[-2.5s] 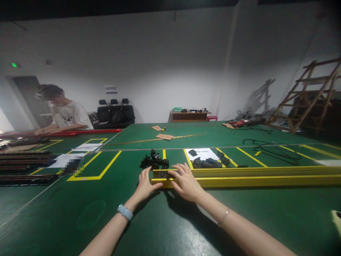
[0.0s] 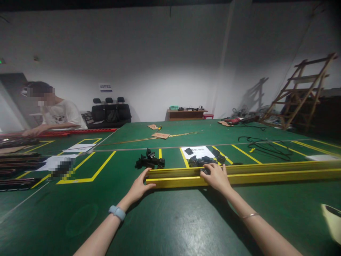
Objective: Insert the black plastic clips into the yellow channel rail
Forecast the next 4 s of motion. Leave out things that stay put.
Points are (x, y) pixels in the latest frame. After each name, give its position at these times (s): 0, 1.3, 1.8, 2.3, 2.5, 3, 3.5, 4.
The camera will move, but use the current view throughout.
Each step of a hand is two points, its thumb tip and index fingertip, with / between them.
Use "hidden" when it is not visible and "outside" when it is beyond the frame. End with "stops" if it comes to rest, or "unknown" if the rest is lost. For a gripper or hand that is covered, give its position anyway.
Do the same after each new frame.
black plastic clip: (206, 171) (223, 169) hidden hidden hidden hidden (245, 170) (245, 170)
black plastic clip: hidden hidden hidden hidden hidden hidden (200, 163) (178, 170)
right hand: (202, 171)/(204, 167) (219, 170)/(222, 169) unknown

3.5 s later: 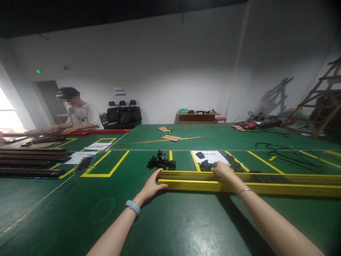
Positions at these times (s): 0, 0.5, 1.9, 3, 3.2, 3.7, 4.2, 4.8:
black plastic clip: (213, 168) (191, 173) (154, 177) (156, 177) (157, 177) (165, 175) (171, 175) (188, 176)
left hand: (167, 186)/(163, 169) (165, 181)/(161, 166) (153, 170)/(153, 172) (156, 171)/(156, 175) (157, 171)/(157, 175) (161, 172)/(162, 180) (169, 180)/(161, 167) (169, 184)/(164, 170)
right hand: (211, 167)/(213, 167) (187, 175)/(190, 162) (185, 185)/(182, 175) (183, 185)/(184, 176) (183, 185)/(184, 176) (183, 185)/(184, 176) (176, 187)/(173, 175) (184, 185)/(187, 180)

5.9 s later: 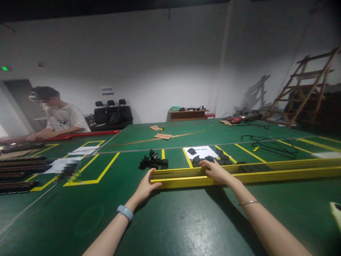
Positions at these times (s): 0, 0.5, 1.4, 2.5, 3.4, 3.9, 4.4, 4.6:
black plastic clip: hidden hidden hidden (214, 161) (170, 178) (148, 173) (144, 177) (145, 177)
left hand: (161, 183)/(157, 169) (161, 183)/(157, 169) (161, 182)/(157, 170) (161, 182)/(156, 169) (164, 185)/(163, 179) (144, 172)/(145, 173) stops
right hand: (209, 171)/(201, 165) (214, 170)/(214, 168) (234, 168)/(233, 165) (212, 164)/(215, 162) (170, 185)/(172, 174) (174, 188)/(168, 179) (184, 180)/(182, 173) (184, 179)/(181, 176)

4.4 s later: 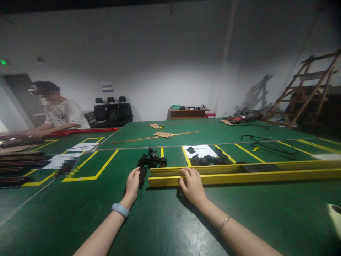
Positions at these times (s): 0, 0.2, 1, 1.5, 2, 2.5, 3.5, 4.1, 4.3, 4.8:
left hand: (139, 170)/(142, 169) (142, 170)/(142, 171) (143, 169)/(144, 172) (144, 169)/(145, 175) (145, 169)/(146, 172) (145, 169)/(146, 171) (144, 169)/(145, 171) (145, 169)/(146, 171) stops
right hand: (182, 178)/(180, 172) (182, 178)/(179, 175) (181, 179)/(179, 178) stops

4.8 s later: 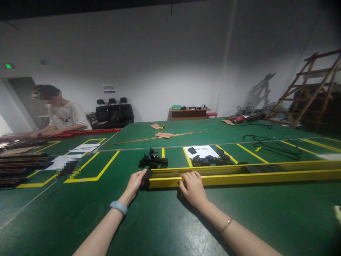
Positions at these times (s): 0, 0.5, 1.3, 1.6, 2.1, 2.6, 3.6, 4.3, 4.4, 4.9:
black plastic clip: (147, 176) (150, 175) (156, 173) (166, 174) (205, 171) (240, 169) hidden (242, 169) stops
black plastic clip: hidden hidden hidden hidden hidden hidden hidden (194, 160) (194, 159) (171, 166)
left hand: (147, 170)/(149, 172) (148, 174)/(150, 175) (157, 183)/(155, 168) (158, 184)/(155, 169) (157, 184)/(154, 169) (157, 183)/(154, 168) (157, 182)/(154, 168) stops
right hand: (182, 180)/(181, 179) (182, 180)/(181, 179) (155, 188)/(155, 175) (162, 183)/(165, 176) (204, 174)/(204, 173) (237, 169)/(238, 169) (237, 169)/(236, 162) (192, 162)/(194, 157) (192, 161)/(193, 157) (170, 172)/(174, 159)

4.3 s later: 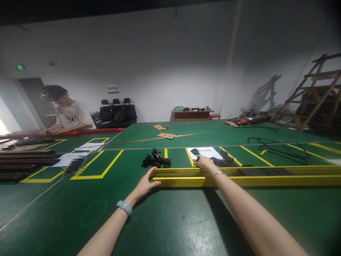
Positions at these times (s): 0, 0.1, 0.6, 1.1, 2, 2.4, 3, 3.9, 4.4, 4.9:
black plastic clip: (197, 161) (197, 160) (174, 166) (161, 176) (150, 174) (150, 175) (156, 173) stops
left hand: (160, 182)/(158, 167) (160, 182)/(158, 167) (160, 180)/(157, 165) (159, 175)/(160, 174) (146, 171)/(149, 176) (147, 173)/(150, 176) (152, 173)/(155, 177) unknown
right hand: (195, 163)/(197, 158) (195, 162)/(196, 158) (174, 172)/(177, 159) (162, 187)/(163, 169) (175, 179)/(172, 170) (175, 179)/(172, 170) (175, 180)/(171, 171) (156, 186)/(151, 173) stops

